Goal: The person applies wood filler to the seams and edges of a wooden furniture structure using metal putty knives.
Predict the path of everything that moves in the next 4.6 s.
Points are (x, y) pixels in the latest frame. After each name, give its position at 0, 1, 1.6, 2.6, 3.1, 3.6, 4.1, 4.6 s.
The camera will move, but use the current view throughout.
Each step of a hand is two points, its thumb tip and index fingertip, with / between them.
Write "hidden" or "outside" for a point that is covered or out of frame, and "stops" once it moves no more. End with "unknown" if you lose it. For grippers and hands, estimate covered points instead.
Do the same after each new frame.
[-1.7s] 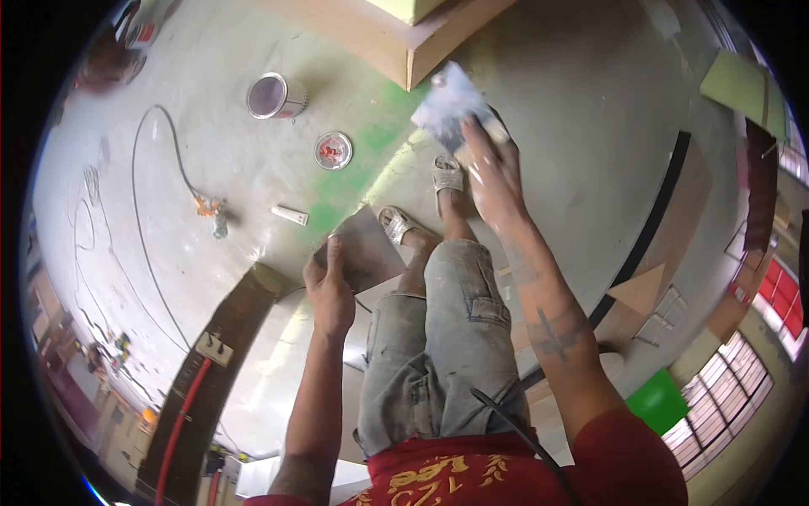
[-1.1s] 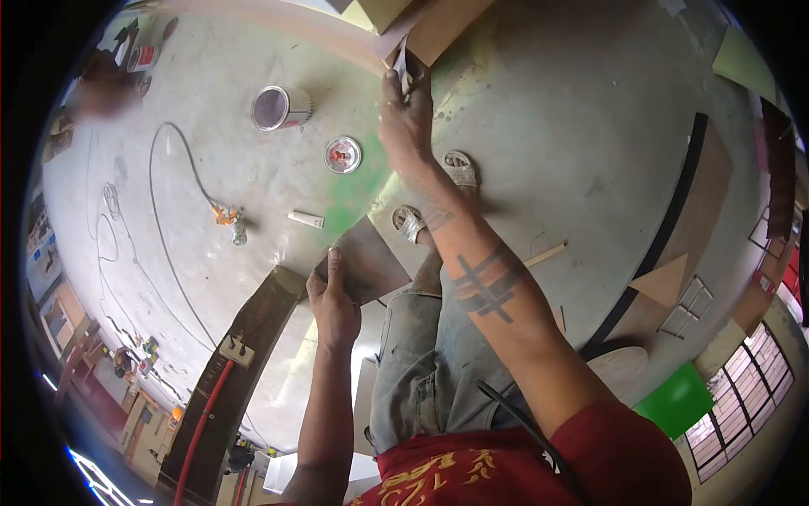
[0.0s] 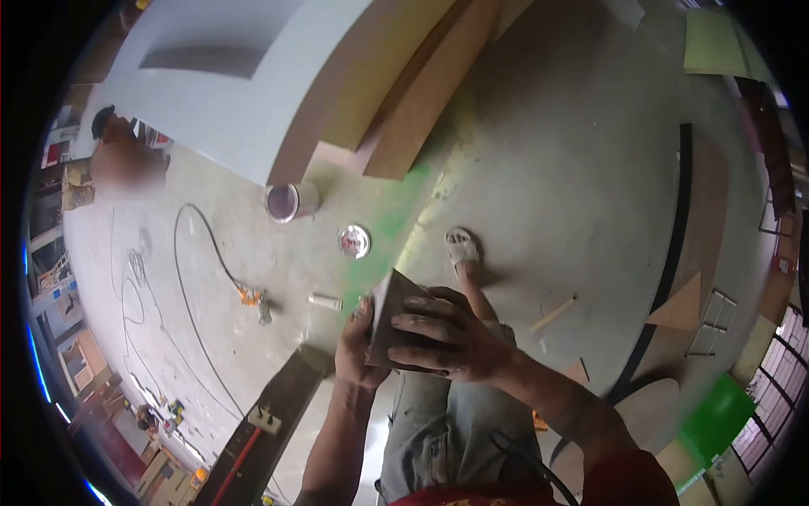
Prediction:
metal putty knife smeared with pink filler: (383, 311) (415, 261) (456, 206) (467, 196) (475, 185) (477, 176) (492, 165) (482, 140)
blue-gray metal putty knife with wooden grip: (411, 316) (478, 151) (466, 42) (486, 55) outside outside outside (533, 94)
left hand: (357, 301)/(386, 287) (404, 242)/(409, 237) (432, 186)/(435, 194) (443, 175)/(448, 188) (453, 161)/(457, 179) (454, 152)/(460, 170) (473, 138)/(474, 158) (466, 135)/(481, 138)
right hand: (413, 363)/(392, 351) (496, 141)/(484, 144) (459, 30)/(457, 31) (496, 49)/(486, 52) outside outside outside (549, 135)/(534, 92)

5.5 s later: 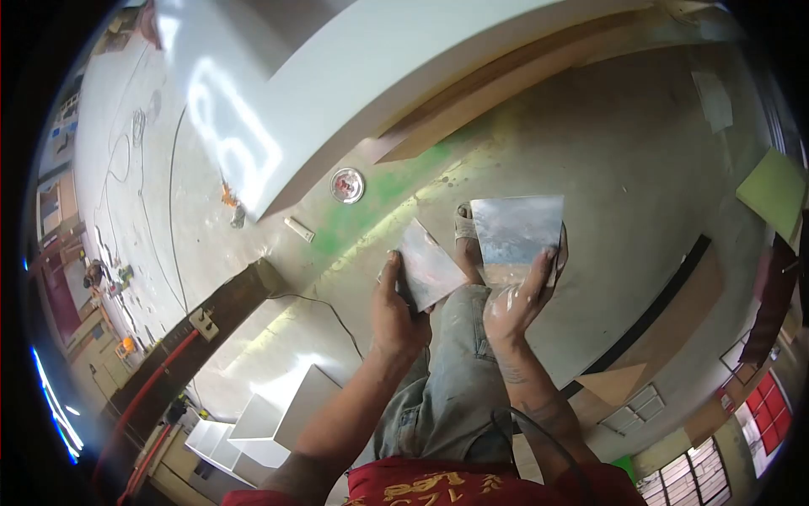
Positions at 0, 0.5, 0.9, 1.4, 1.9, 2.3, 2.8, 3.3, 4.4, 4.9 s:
metal putty knife smeared with pink filler: (425, 267) (325, 323) (310, 340) (294, 335) (313, 316) (328, 307) (342, 305) (331, 300) (322, 304) (341, 313)
blue-gray metal putty knife with wooden grip: (518, 238) (344, 344) (329, 333) (403, 185) (436, 151) (440, 162) (431, 154) (442, 181) (419, 159) (421, 175)
left hand: (392, 254)/(411, 247) (297, 321)/(312, 314) (288, 331)/(305, 326) (275, 329)/(286, 325) (295, 316)/(306, 310) (311, 307)/(323, 300) (326, 307)/(336, 299) (315, 304)/(325, 295) (307, 307)/(316, 297) (323, 319)/(333, 311)
right hand: (517, 265)/(548, 239) (344, 345)/(339, 318) (330, 330)/(333, 313) (416, 174)/(416, 179) (436, 148)/(437, 138) (449, 166)/(444, 153) (430, 155)/(427, 147) (439, 171)/(437, 176) (430, 162)/(413, 151) (421, 178)/(426, 170)

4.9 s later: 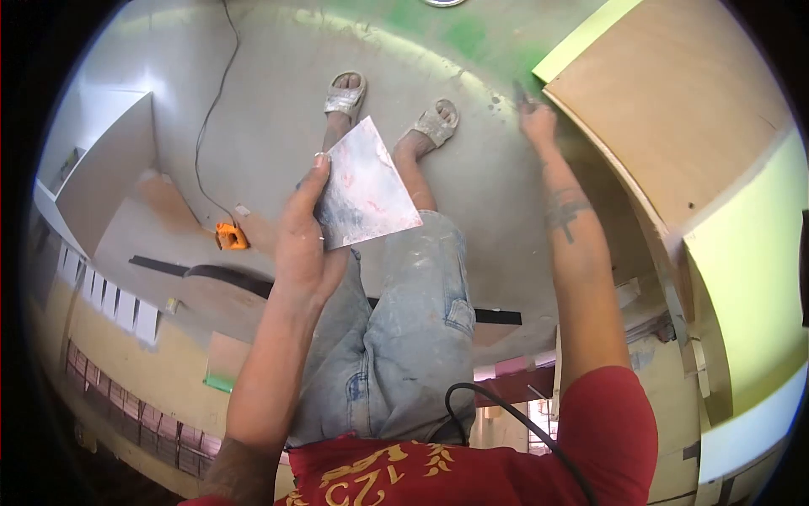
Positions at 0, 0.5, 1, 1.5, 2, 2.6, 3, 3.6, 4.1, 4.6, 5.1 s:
metal putty knife smeared with pink filler: (363, 187) (381, 218) (329, 193) (383, 221) (353, 188) (321, 151) (299, 71) (321, 35) (349, 60) (328, 69) (329, 71)
blue-gray metal putty knife with wooden grip: (522, 100) (488, 151) (464, 216) (485, 187) (443, 246) (490, 228) (386, 131) outside (526, 58) (533, 80) (530, 53)
left hand: (315, 157)/(342, 157) (355, 175)/(393, 178) (289, 168)/(321, 161) (338, 203)/(376, 194) (303, 170)/(329, 160) (261, 147)/(309, 143) (251, 69)/(293, 73) (288, 23)/(310, 40) (314, 59)/(333, 65) (303, 69)/(325, 69) (302, 74)/(324, 73)
right hand: (521, 103)/(528, 104) (497, 129)/(472, 145) (477, 214)/(474, 206) (473, 218)/(507, 186) (457, 241)/(455, 211) (511, 219)/(505, 207) (407, 99)/(416, 106) outside (536, 56)/(529, 65) (545, 69)/(537, 73) (535, 51)/(540, 51)

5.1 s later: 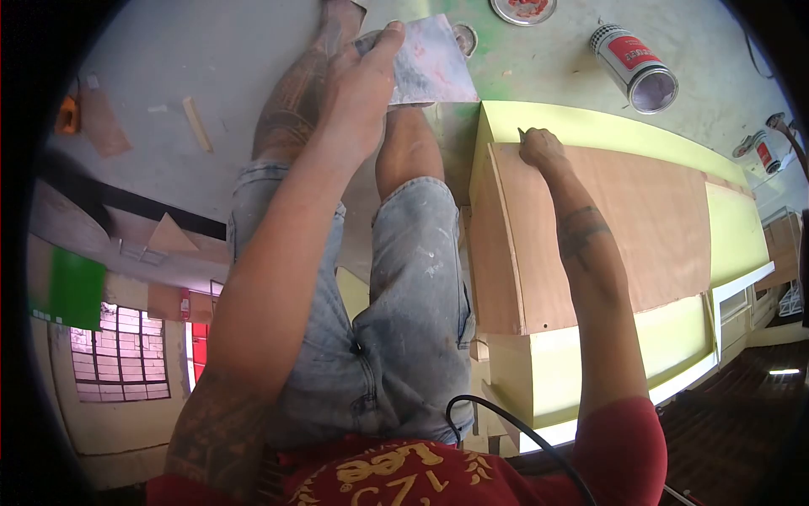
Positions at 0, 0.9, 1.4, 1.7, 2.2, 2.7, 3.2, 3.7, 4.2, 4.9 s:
metal putty knife smeared with pink filler: (423, 63) (426, 58) (424, 56) (425, 59) (425, 53) (421, 46) (414, 44) (442, 51) (435, 34) (436, 31)
blue-gray metal putty knife with wooden grip: (522, 135) (503, 155) (526, 136) (497, 134) (511, 151) (504, 164) (488, 130) (572, 87) (544, 32) (553, 122)
left hand: (391, 26)/(406, 46) (396, 17)/(409, 24) (401, 20)/(398, 24) (393, 22)/(400, 35) (394, 25)/(410, 32) (391, 10)/(404, 13) (380, 7)/(401, 4) (416, 9)/(442, 16) (392, 7)/(405, 14) outside/(417, 13)
right hand: (529, 143)/(528, 140) (512, 164)/(507, 156) (528, 142)/(529, 145) (500, 142)/(502, 140) (511, 153)/(510, 151) (506, 166)/(510, 163) (486, 139)/(493, 138) (590, 82)/(579, 71) (562, 40)/(579, 24) (579, 113)/(563, 93)

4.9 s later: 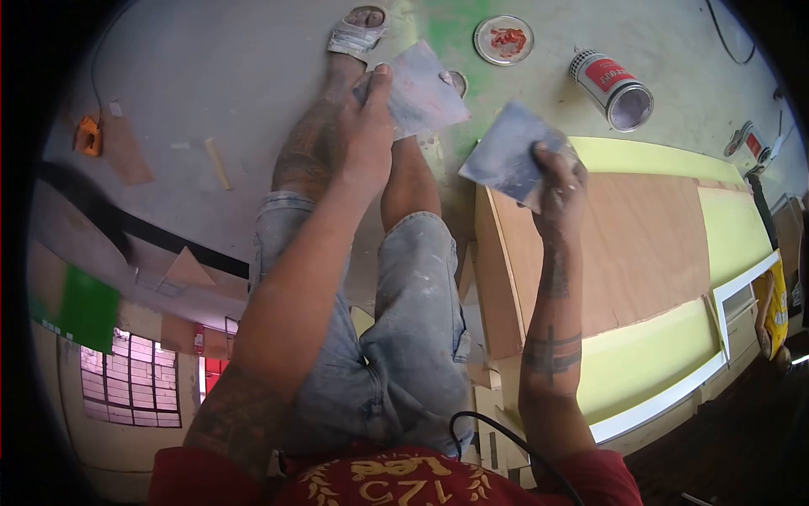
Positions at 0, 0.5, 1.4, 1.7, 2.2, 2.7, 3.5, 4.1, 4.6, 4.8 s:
metal putty knife smeared with pink filler: (416, 92) (466, 170) (426, 136) (425, 132) (420, 130) (422, 137) (421, 138) (514, 253) (590, 366) (675, 265)
blue-gray metal putty knife with wooden grip: (518, 156) (536, 154) (559, 349) (560, 352) (536, 343) (550, 348) (548, 338) (608, 350) (544, 346) (536, 344)
left hand: (382, 66)/(400, 78) (462, 122)/(430, 105) (417, 80)/(417, 77) (410, 74)/(412, 71) (382, 78)/(401, 72) (406, 80)/(419, 71) (408, 81)/(424, 75) (510, 225)/(513, 203) (633, 305)/(638, 297) (752, 229)/(716, 208)
right hand: (537, 145)/(526, 129) (557, 124)/(549, 130) (559, 368)/(551, 347) (567, 370)/(557, 348) (537, 357)/(539, 352) (557, 359)/(551, 338) (550, 348)/(550, 347) (586, 381)/(600, 357) (525, 377)/(540, 344) (525, 356)/(543, 344)

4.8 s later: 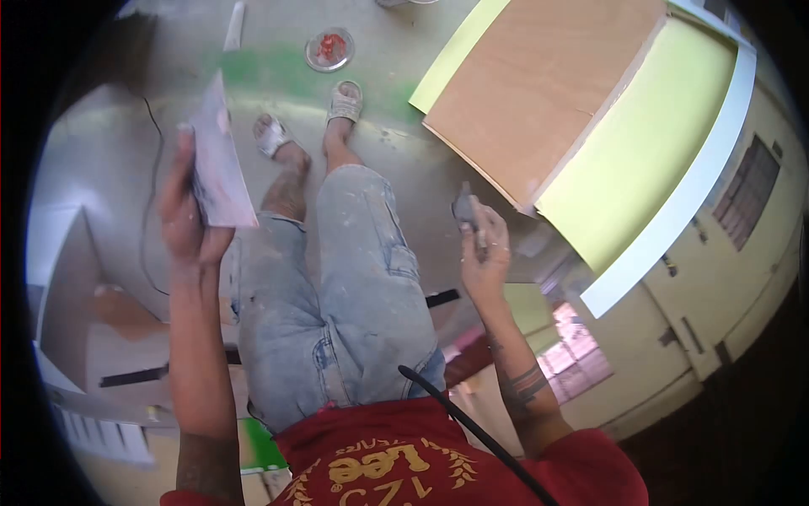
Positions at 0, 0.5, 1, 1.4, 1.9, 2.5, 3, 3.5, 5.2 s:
metal putty knife smeared with pink filler: (219, 162) (384, 188) (348, 174) (301, 169) (293, 92) hidden hidden hidden (683, 500)
blue-gray metal putty knife with wooden grip: (466, 209) (519, 230) (564, 186) (602, 132) (657, 70) (676, 25) outside hidden (682, 479)
left hand: (174, 135)/(207, 111) (377, 130)/(399, 132) (339, 92)/(364, 105) (269, 86)/(306, 93) (250, 17)/(298, 28) unknown
right hand: (467, 227)/(473, 203) (516, 236)/(520, 235) (564, 192)/(554, 201) (602, 136)/(591, 145) (658, 74)/(649, 82) (681, 27)/(678, 38) outside unknown

